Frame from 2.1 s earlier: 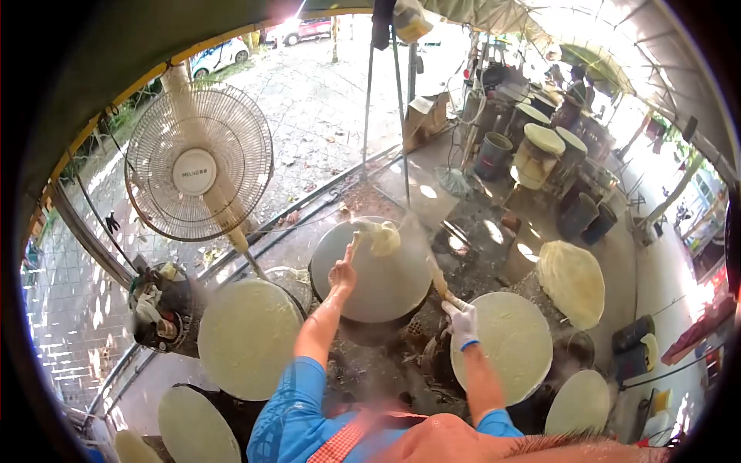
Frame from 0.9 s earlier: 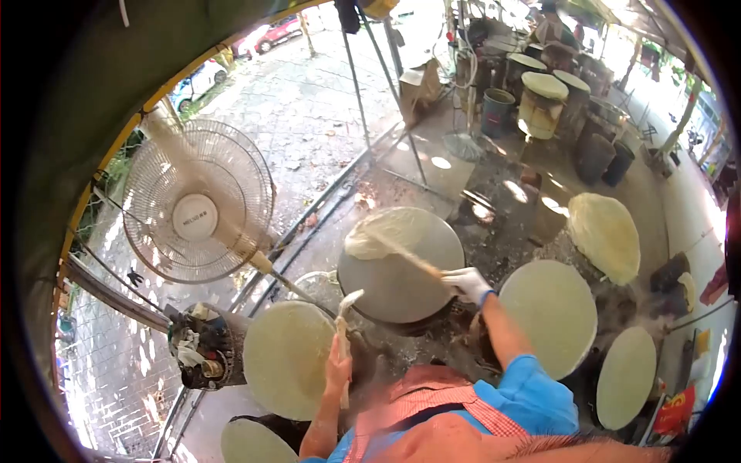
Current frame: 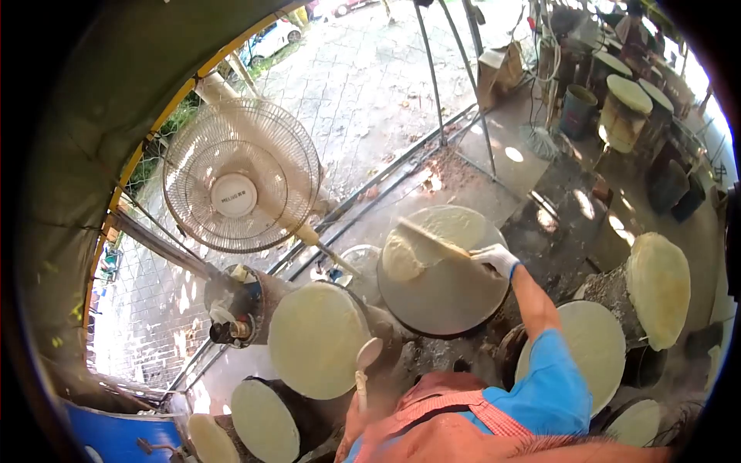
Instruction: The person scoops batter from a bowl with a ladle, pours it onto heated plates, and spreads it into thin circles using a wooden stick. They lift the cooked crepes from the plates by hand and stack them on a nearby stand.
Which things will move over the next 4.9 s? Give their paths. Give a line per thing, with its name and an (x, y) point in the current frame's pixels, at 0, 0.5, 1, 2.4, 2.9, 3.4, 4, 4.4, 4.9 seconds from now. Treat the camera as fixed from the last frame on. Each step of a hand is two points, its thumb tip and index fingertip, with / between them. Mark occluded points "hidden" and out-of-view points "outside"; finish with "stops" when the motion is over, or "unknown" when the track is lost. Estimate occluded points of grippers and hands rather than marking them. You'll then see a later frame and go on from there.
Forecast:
ladle with wooden handle: (361, 380) (352, 396) (340, 405) (318, 422) (329, 414) (357, 399) (355, 405) (337, 409) (341, 405)
flat wooden spreading stick: (442, 242) (413, 264) (421, 291) (426, 358) (480, 314) (481, 308) (456, 269) (492, 264) (477, 305)
left hand: (372, 407)/(361, 392) (366, 420)/(353, 406) (355, 431)/(341, 412) (316, 448)/(324, 431) (327, 437)/(334, 420) (348, 424)/(354, 407) (353, 427)/(357, 410) (340, 430)/(343, 413) (341, 423)/(346, 406)
right hand: (477, 264)/(472, 265) (468, 269)/(464, 267) (493, 290)/(484, 289) (444, 375)/(447, 368) (485, 356)/(488, 349) (482, 346)/(487, 338) (471, 306)/(477, 298) (496, 302)/(504, 294) (489, 339)/(491, 331)

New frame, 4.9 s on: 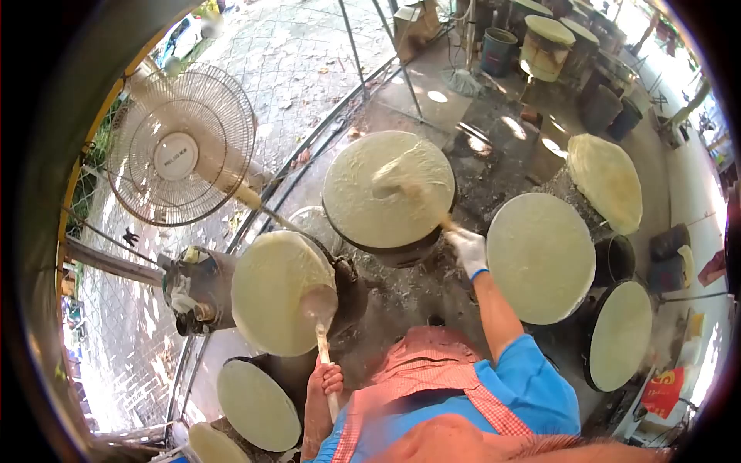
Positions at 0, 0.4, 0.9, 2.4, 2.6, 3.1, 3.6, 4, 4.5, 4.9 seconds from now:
ladle with wooden handle: (323, 344) (321, 333) (331, 232) (369, 433) outside outside outside outside (400, 427) (413, 413)
flat wooden spreading stick: (428, 205) (431, 198) (442, 200) (344, 262) (304, 386) outside outside (392, 368) (516, 315) (557, 367)
left hand: (329, 364)/(328, 345) (324, 350)/(328, 334) (337, 239)/(331, 247) (370, 434)/(379, 437) outside outside outside outside (391, 434)/(406, 429) (403, 420)/(420, 417)
right hand: (450, 235)/(450, 228) (451, 221)/(457, 211) (457, 223)/(459, 211) (381, 273)/(378, 260) (346, 377)/(345, 368) outside outside (448, 382)/(446, 370) (530, 361)/(540, 351) (553, 413)/(567, 407)

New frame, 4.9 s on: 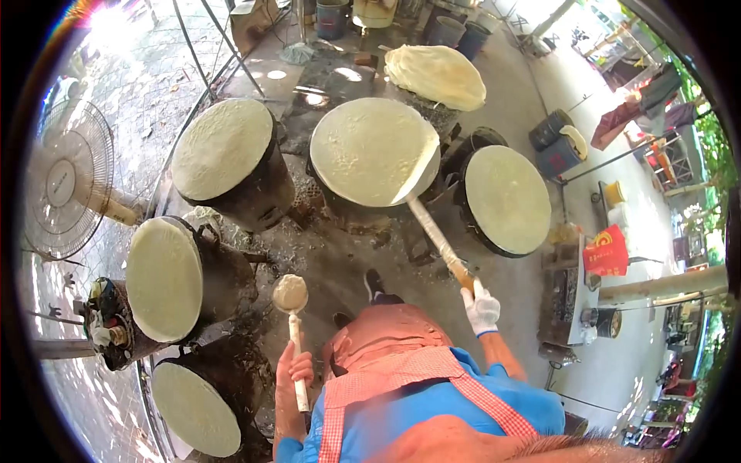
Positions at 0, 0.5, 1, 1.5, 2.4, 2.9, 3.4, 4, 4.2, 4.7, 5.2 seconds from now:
ladle with wooden handle: (295, 332) (323, 328) (352, 331) (348, 288) (324, 371) (316, 423) (308, 401) (376, 430) (400, 439) (388, 457) outside
flat wooden spreading stick: (439, 241) (357, 228) (450, 122) (502, 67) (253, 190) (215, 325) (176, 321) (125, 423) outside hidden outside
thin round crepe: (374, 152) (376, 151) (366, 88) (440, 64) (425, 74) stops
thin round crepe: (163, 280) (163, 280) (163, 280) (163, 280) (163, 280) (163, 280) (159, 285) (102, 343) (142, 399) outside outside
left hand: (289, 344)/(304, 334) (320, 339)/(330, 330) (349, 340)/(357, 327) (341, 290)/(352, 275) (328, 377)/(327, 366) (324, 430)/(317, 418) (321, 407)/(307, 398) (385, 428)/(372, 427) (408, 435)/(397, 437) (388, 457)/(377, 460) outside
right hand: (465, 289)/(478, 278) (417, 218)/(409, 196) (401, 50)/(398, 52) (484, 76)/(481, 77) (301, 185)/(303, 180) (253, 289)/(244, 279) (165, 264)/(163, 263) (90, 383)/(87, 380) outside outside outside/(181, 461)

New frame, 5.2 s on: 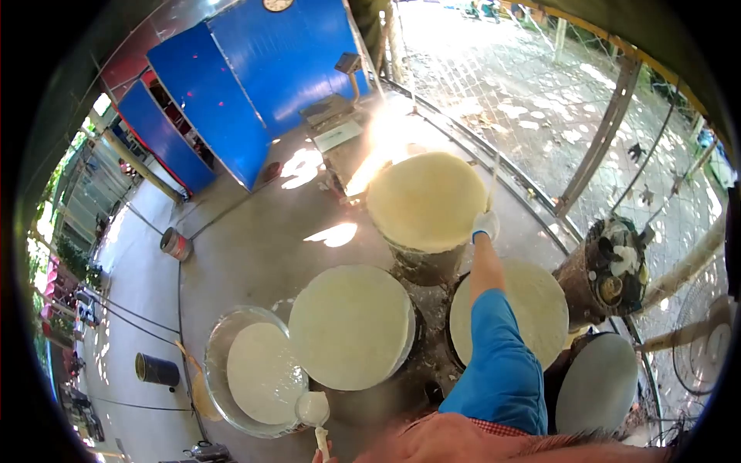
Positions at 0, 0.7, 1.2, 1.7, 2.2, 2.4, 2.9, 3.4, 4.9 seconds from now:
ladle with wooden handle: (321, 436) (359, 433) outside outside (247, 415) (253, 418) (111, 393) (177, 403) (638, 360)
flat wooden spreading stick: (493, 185) (580, 440) (588, 449) (502, 420) (271, 418) (269, 418) (176, 381) (252, 423) (610, 435)
left hand: (322, 430)/(332, 423) (357, 438)/(371, 443) outside outside (250, 419)/(251, 422) (256, 416)/(257, 420) (117, 405)/(120, 398) (177, 407)/(178, 416) (619, 374)/(637, 358)
right hand: (480, 213)/(483, 216) outside (569, 459)/(566, 460) outside/(495, 459) (288, 429)/(298, 425) (286, 436)/(298, 434) (216, 428)/(221, 420) (281, 458)/(291, 451) (591, 453)/(594, 450)

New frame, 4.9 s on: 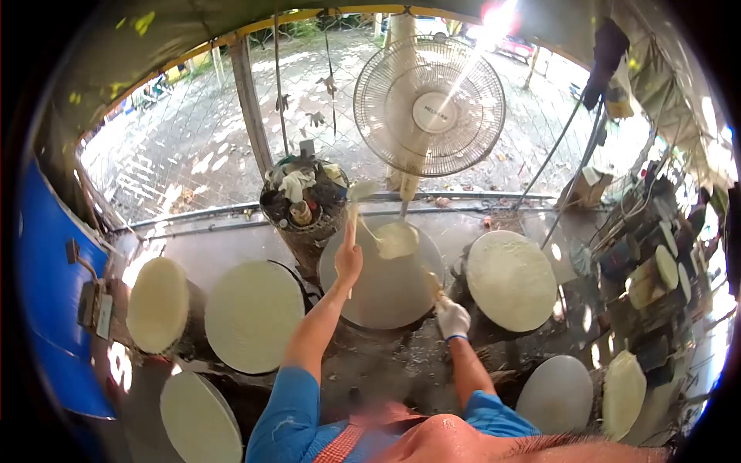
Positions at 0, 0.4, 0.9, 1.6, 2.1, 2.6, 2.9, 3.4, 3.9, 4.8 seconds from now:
ladle with wooden handle: (352, 223) (321, 308) (320, 302) (319, 333) (340, 382) (332, 398) (330, 409) (316, 425) (275, 442) (309, 430)
flat wooden spreading stick: (430, 275) (425, 264) (377, 258) (387, 265) (393, 241) (367, 254) (393, 282) (453, 314) (404, 343) (416, 304)
left hand: (352, 249)/(348, 224) (315, 332)/(315, 309) (312, 327)/(310, 302) (333, 367)/(327, 346) (348, 391)/(349, 380) (341, 415)/(341, 401) (338, 428)/(340, 415) (319, 443)/(321, 429) outside/(283, 445) (307, 451)/(315, 437)
right hand: (435, 302)/(438, 296) (417, 297)/(419, 292) (408, 296)/(406, 291) (431, 281)/(426, 280) (428, 259)/(423, 259) (415, 258)/(412, 257) (446, 272)/(441, 273) (504, 333)/(500, 330) (412, 382)/(418, 372) (418, 342)/(420, 337)

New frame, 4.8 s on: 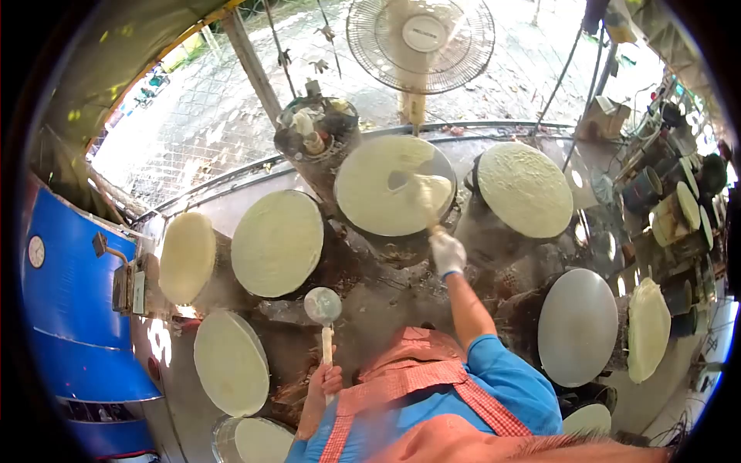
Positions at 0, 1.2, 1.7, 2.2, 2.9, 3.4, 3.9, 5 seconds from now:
ladle with wooden handle: (328, 340) (326, 329) (335, 308) (359, 221) (336, 285) (335, 418) outside (296, 450)
flat wooden spreading stick: (427, 206) (442, 181) (426, 179) (465, 209) (365, 234) (288, 313) (289, 416) (95, 243)
thin round crepe: (230, 362) (230, 362) (230, 362) (230, 362) (230, 362) (230, 362) (230, 362) (147, 273)
left hand: (326, 363)/(334, 348) (330, 347)/(334, 332) (335, 329)/(336, 320) (371, 227)/(362, 218) (333, 290)/(344, 283) (340, 420)/(347, 424) outside (300, 454)/(294, 447)
right hand: (432, 245)/(434, 241) (445, 222)/(444, 219) (446, 204)/(447, 196) (469, 231)/(472, 220) (419, 278)/(419, 258) (341, 311)/(341, 302) (324, 402)/(316, 389) (118, 249)/(123, 248)

